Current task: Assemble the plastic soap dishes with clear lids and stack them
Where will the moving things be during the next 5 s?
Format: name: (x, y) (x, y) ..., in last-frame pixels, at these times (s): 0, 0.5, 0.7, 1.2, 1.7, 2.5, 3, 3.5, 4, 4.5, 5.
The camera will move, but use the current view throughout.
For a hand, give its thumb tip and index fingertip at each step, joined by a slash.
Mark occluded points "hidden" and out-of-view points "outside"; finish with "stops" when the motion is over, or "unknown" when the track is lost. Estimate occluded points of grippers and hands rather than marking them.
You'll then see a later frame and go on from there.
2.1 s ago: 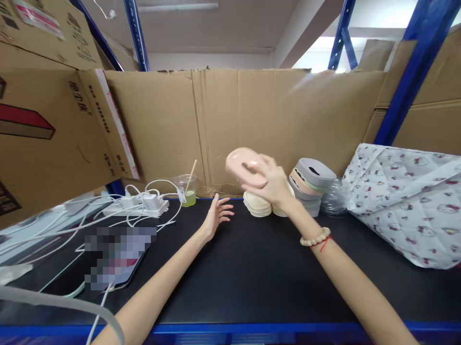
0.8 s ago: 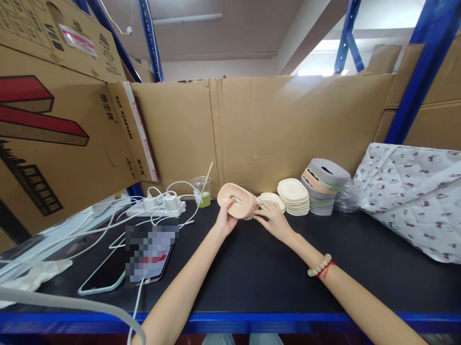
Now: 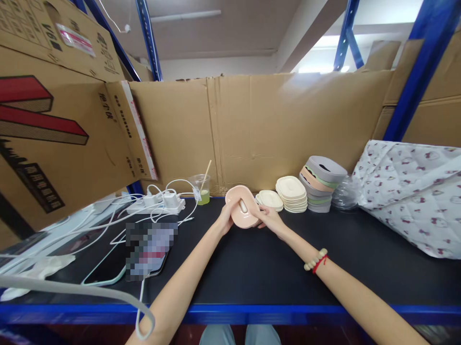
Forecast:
pink soap dish: (243, 207) (247, 219) (248, 222) (244, 216) (245, 218) (247, 222) (245, 222) (243, 224) (242, 225) (244, 225) (217, 213)
cream soap dish base: (243, 206) (248, 217) (249, 220) (243, 216) hidden hidden hidden hidden hidden hidden hidden
clear plastic lid: hidden hidden hidden hidden (351, 184) (247, 217) (246, 216) (244, 218) (242, 220) (242, 218) (218, 207)
left hand: (241, 198)/(243, 199) (245, 199)/(246, 207) (247, 200)/(246, 212) (239, 206)/(236, 207) unknown
right hand: (249, 211)/(249, 213) (247, 206)/(248, 208) (250, 206)/(251, 205) (355, 183)/(357, 176) (340, 183)/(348, 179) (252, 229)/(252, 215) (254, 228)/(256, 216) (254, 228)/(252, 214) (254, 229)/(250, 217) (252, 231)/(247, 218) (289, 199)/(282, 192)

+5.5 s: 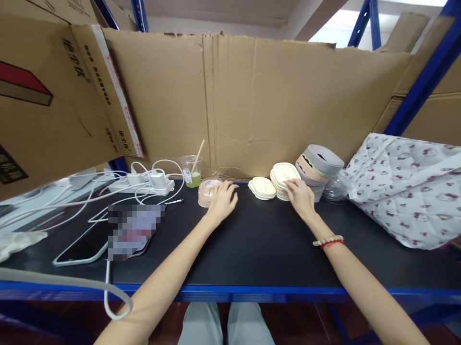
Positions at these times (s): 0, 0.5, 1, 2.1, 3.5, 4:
cream soap dish base: (285, 173) (282, 172) (245, 200) hidden (249, 205) (253, 206)
lavender soap dish: (323, 158) (323, 158) (323, 158) (276, 160) (249, 201) (252, 203)
left hand: (233, 194)/(239, 188) (253, 196)/(252, 189) (242, 202)/(245, 200) unknown
right hand: (284, 186)/(279, 184) (282, 183)/(277, 179) (272, 187)/(266, 183) (275, 182)/(276, 181) (268, 186)/(269, 199) (338, 180)/(350, 176)

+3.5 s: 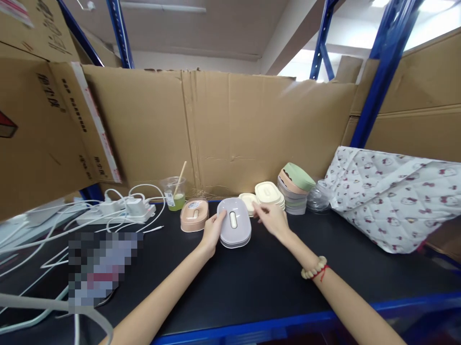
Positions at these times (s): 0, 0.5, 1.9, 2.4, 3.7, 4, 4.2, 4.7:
lavender soap dish: (234, 221) (238, 222) (228, 216) (232, 221) (235, 230) (237, 225) (230, 221) (224, 214)
clear plastic lid: hidden (326, 190) (232, 212) (233, 217) (236, 225) (238, 218) (232, 214) (224, 208)
left hand: (231, 208)/(229, 216) (233, 222)/(231, 218) (228, 209)/(227, 207) (231, 206)/(231, 207) (231, 207)/(229, 209) (222, 205)/(223, 208) (221, 205)/(222, 204) (237, 225)/(238, 215)
right hand: (252, 203)/(254, 217) (318, 190)/(329, 186) (240, 221)/(238, 211) (235, 216)/(236, 214) (237, 220)/(234, 219) (242, 216)/(239, 222) (239, 223)/(236, 214) (235, 230)/(231, 212)

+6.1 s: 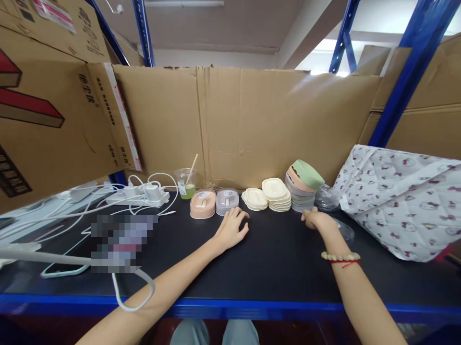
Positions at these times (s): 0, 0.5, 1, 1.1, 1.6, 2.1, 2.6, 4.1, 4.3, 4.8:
clear plastic lid: (343, 230) (343, 230) (343, 230) (343, 230) (343, 230) (343, 230) (343, 230) (339, 221) (324, 226) (270, 197)
green soap dish: (308, 173) (307, 173) (285, 162) (263, 177) (246, 208) (238, 204) (225, 197) (240, 214) (238, 214) (245, 206)
cream soap dish base: (275, 188) (275, 189) (264, 187) (252, 192) (244, 206) (237, 203) (225, 196) (240, 212) (239, 212) (243, 204)
cream soap dish base: hidden hidden (265, 220) (265, 220) (265, 220) (266, 226) (278, 179) (277, 190) stops
left hand: (244, 224)/(249, 221) (274, 189)/(264, 187) (260, 179)/(260, 179) (245, 177)/(250, 179) (236, 201)/(238, 199) (232, 193)/(236, 196) (218, 190)/(222, 190) (233, 214)/(238, 208) (230, 211)/(234, 204) (242, 204)/(234, 200)

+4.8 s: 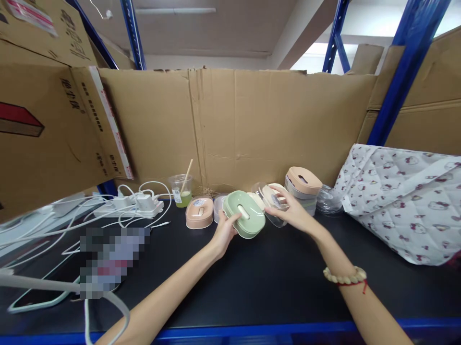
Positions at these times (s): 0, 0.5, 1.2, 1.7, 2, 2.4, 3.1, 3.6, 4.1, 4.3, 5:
clear plastic lid: (272, 204) (247, 215) (239, 211) (239, 207) (240, 207) (242, 216) (241, 216) (235, 209) (236, 206) (239, 202) (223, 200)
green soap dish: (244, 214) (240, 217) (235, 216) (235, 213) (236, 213) (237, 222) (236, 222) (229, 215) (231, 212) (235, 209) (221, 207)
left hand: (242, 212)/(233, 208) (246, 210)/(238, 204) (241, 203)/(241, 197) (240, 201)/(240, 196) (243, 205)/(239, 201) (243, 207)/(245, 206) (234, 199)/(247, 201) (236, 203)/(234, 196) (235, 205)/(233, 199) (243, 206)/(235, 199) (227, 198)/(220, 203)
right hand: (263, 210)/(265, 190) (249, 208)/(250, 196) (249, 208)/(248, 189) (252, 204)/(247, 204) (253, 202)/(247, 204) (242, 224)/(245, 199) (243, 222)/(245, 201) (250, 210)/(248, 193) (249, 211)/(246, 200) (252, 207)/(250, 196) (261, 203)/(261, 199)

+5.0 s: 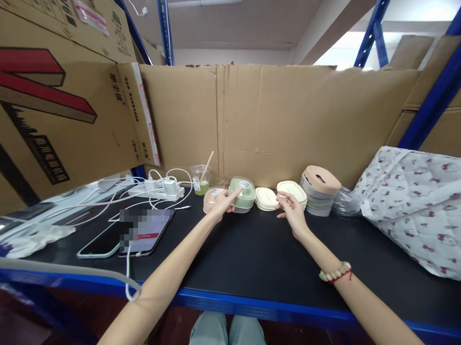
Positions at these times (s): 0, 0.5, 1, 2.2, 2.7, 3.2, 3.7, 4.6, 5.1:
cream soap dish base: (291, 191) (291, 191) (292, 191) (257, 212) (259, 205) (248, 205) (256, 196) (258, 211) (274, 230)
pink soap dish: (322, 179) (322, 179) (322, 179) (321, 179) (326, 174) (254, 190) (257, 197) (259, 213) (274, 234)
left hand: (245, 189)/(237, 194) (245, 196)/(244, 187) (245, 202)/(247, 191) (251, 197)/(254, 198) (252, 189)/(260, 195) (244, 182)/(253, 184) (250, 199)/(247, 195) (251, 196)/(256, 200) (269, 216)/(273, 219)
right hand: (277, 197)/(277, 194) (282, 206)/(277, 197) (290, 209)/(279, 201) (312, 189)/(320, 178) (319, 187)/(323, 183) (262, 212)/(260, 201) (272, 201)/(275, 183) (314, 189)/(312, 186) (335, 200)/(342, 193)

